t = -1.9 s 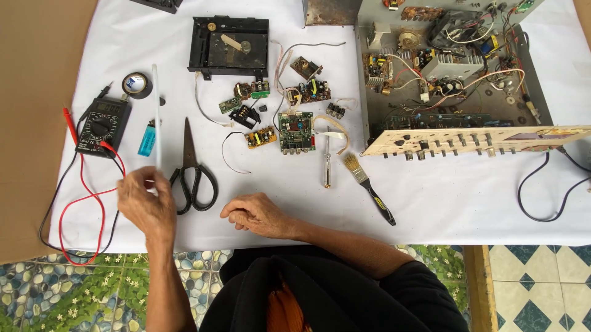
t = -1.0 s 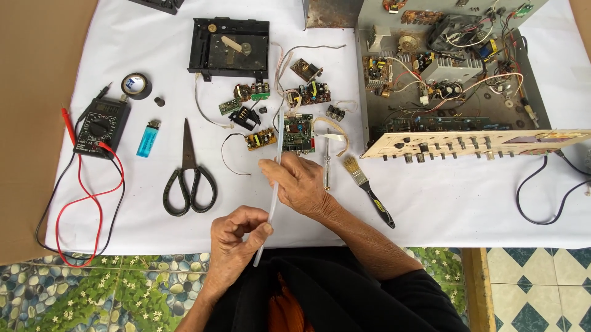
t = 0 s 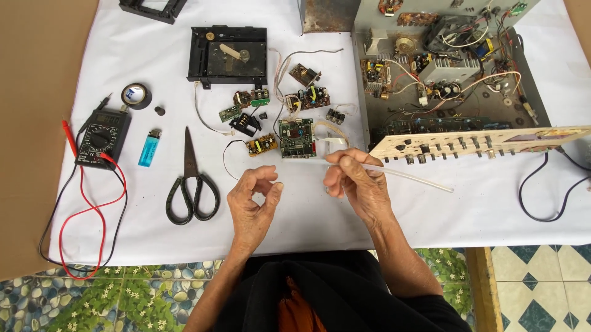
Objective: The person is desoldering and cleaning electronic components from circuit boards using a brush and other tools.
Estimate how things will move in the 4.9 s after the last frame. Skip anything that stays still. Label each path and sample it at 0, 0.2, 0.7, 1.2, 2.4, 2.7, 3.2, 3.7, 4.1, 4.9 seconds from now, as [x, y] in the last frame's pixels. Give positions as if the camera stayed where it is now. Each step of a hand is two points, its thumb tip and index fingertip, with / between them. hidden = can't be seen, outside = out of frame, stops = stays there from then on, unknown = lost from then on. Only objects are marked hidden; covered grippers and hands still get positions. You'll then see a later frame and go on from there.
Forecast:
translucent hot glue stick: [379, 170] [362, 171] [344, 166] [365, 165] [463, 135] [462, 134] [468, 126] [481, 133] [474, 210] [428, 215]
cream amplifier front panel with knobs: [480, 141] [480, 141] [480, 141] [480, 141] [491, 135] [489, 132] [489, 132] [489, 132] [487, 136] [486, 138]
left hand: [277, 182]/[274, 170] [288, 184]/[284, 170] [268, 169]/[266, 163] [282, 171]/[284, 169] [375, 155]/[368, 150] [372, 150]/[366, 149] [375, 147]/[366, 148] [378, 143]/[368, 147] stops
right hand: [343, 159]/[328, 157] [344, 163]/[327, 167] [325, 163]/[315, 162] [338, 162]/[331, 163] [451, 135]/[456, 120] [448, 125]/[453, 122] [449, 117]/[456, 114] [467, 114]/[466, 110] [445, 186]/[430, 182] [415, 194]/[409, 193]

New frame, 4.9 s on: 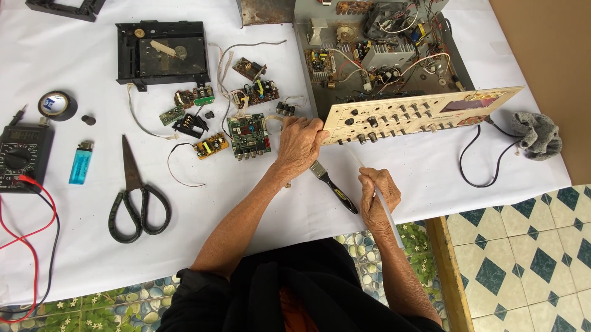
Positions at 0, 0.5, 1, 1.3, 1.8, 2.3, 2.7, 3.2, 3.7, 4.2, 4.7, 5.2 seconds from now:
translucent hot glue stick: [378, 195] [384, 195] [382, 191] [376, 196] [390, 196] [400, 195] [402, 193] [375, 204] [302, 194] [196, 207] [168, 193] [169, 192]
black-handled scissors: [135, 188] [135, 188] [135, 188] [135, 188] [135, 188] [135, 188] [135, 188] [135, 188] [135, 188] [133, 186] [119, 193] [117, 192]
left hand: [331, 132]/[319, 135] [330, 133]/[319, 136] [328, 133]/[318, 136] [328, 134]/[317, 136] [327, 137]/[317, 139] [328, 135]/[318, 138] [328, 136]/[318, 139] [284, 163]/[283, 165] [195, 182]/[198, 182] [151, 191]/[129, 185] [127, 206]/[114, 197] [124, 208]/[108, 188]
right hand: [364, 176]/[359, 176] [375, 180]/[368, 175] [372, 174]/[364, 172] [363, 180]/[360, 184] [380, 180]/[372, 181] [391, 180]/[380, 177] [391, 177]/[380, 175] [361, 188]/[349, 189] [280, 188]/[275, 185] [195, 200]/[183, 201] [172, 195]/[159, 190] [171, 195]/[162, 188]

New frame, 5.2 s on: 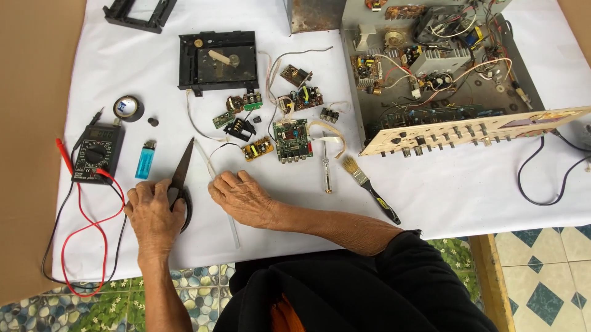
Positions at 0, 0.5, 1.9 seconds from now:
black-handled scissors: [175, 188] [165, 187] [261, 171]
left hand: [179, 202]/[169, 184] [180, 207]/[157, 188] [230, 199]/[237, 205]
right hand: [222, 195]/[214, 187] [222, 196]/[213, 187] [256, 186]/[266, 154]

